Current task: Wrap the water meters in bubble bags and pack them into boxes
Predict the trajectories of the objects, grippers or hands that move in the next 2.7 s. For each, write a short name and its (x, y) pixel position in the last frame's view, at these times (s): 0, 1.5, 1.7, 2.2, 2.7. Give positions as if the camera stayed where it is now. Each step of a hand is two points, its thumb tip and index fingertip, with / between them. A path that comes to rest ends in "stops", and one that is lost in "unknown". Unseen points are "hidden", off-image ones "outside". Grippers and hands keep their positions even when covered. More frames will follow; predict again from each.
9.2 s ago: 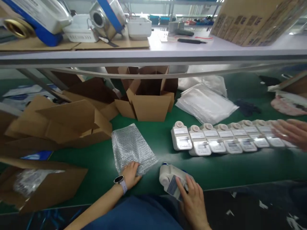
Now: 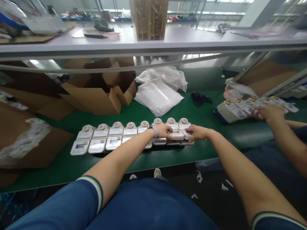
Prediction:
left hand: (174, 138)/(173, 130) (134, 153)/(141, 130) (129, 148)/(135, 132) (119, 153)/(122, 132) (132, 144)/(129, 128)
right hand: (190, 140)/(186, 130) (188, 141)/(184, 131) (188, 141)/(184, 131) (186, 143)/(184, 133) (192, 128)/(187, 129)

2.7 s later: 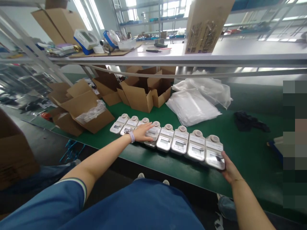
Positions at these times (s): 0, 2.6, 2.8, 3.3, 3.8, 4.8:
white and blue water meter: (119, 124) (119, 124) (119, 124) (120, 122) (113, 125) (106, 137)
white and blue water meter: (215, 152) (200, 140) stops
stack of bubble bags: (193, 107) (154, 107) stops
clear bubble bag: hidden hidden hidden (143, 102) (109, 104) (111, 122)
left hand: (152, 140)/(154, 126) (115, 113)/(118, 116) (119, 110)/(123, 107) (139, 104)/(139, 105) (98, 110)/(101, 108) (108, 127)/(111, 130)
right hand: (221, 151)/(215, 150) (154, 107)/(163, 109) (139, 111)/(146, 109) (111, 125)/(122, 120) (110, 132)/(115, 119) (98, 138)/(116, 135)

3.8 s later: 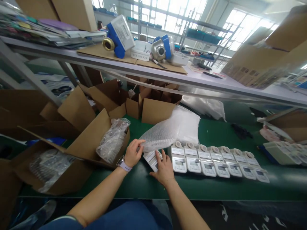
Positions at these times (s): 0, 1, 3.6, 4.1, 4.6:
white and blue water meter: (153, 160) (164, 185) (146, 153) (161, 138) (175, 124)
clear bubble bag: (159, 135) (146, 154) (144, 154) (159, 141) (173, 129)
small open cardboard box: (157, 109) (157, 109) (157, 109) (155, 112) (143, 126)
left hand: (143, 145)/(144, 141) (147, 164)/(150, 167) (132, 156)/(129, 148) (160, 107)/(163, 104) (136, 128)/(131, 112)
right hand: (155, 171)/(158, 151) (170, 196)/(175, 178) unknown

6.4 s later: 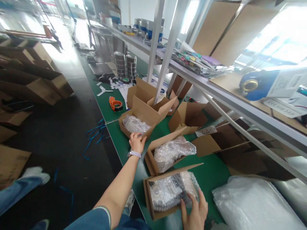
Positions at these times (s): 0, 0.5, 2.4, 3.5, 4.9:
white and blue water meter: (170, 192) (170, 189) (150, 160) (148, 154) (148, 154)
clear bubble bag: (174, 190) (175, 188) (151, 158) (150, 153) (150, 153)
clear bubble bag: hidden hidden hidden (272, 229) (222, 187)
open cardboard box with wrapped meter: (138, 123) (151, 115) (151, 115) hidden hidden
small open cardboard box: (166, 152) (164, 150) (150, 130) stops
small open cardboard box: (166, 194) (167, 190) (149, 162) (150, 154) (150, 154)
small open cardboard box: (213, 142) (213, 142) (213, 142) hidden (201, 148)
left hand: (145, 137)/(145, 139) (154, 139)/(160, 141) (151, 187)/(157, 169) unknown
right hand: (184, 199)/(189, 192) (184, 187)/(183, 187) (168, 148)/(170, 148) outside outside

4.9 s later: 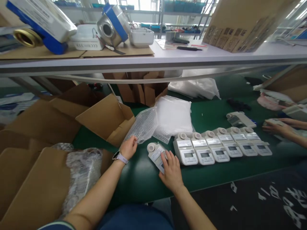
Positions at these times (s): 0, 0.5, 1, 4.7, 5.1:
white and blue water meter: (158, 157) (164, 175) (180, 186) (109, 126) (113, 133)
clear bubble bag: (143, 127) (147, 138) (151, 154) (105, 122) (109, 130)
small open cardboard box: (108, 121) (108, 121) (108, 121) hidden (111, 127)
left hand: (136, 143)/(137, 142) (148, 159)/(143, 156) (164, 178)/(165, 164) unknown
right hand: (164, 170)/(162, 153) (167, 187)/(173, 166) (184, 205)/(194, 188) (110, 126)/(93, 119) (111, 130)/(100, 130)

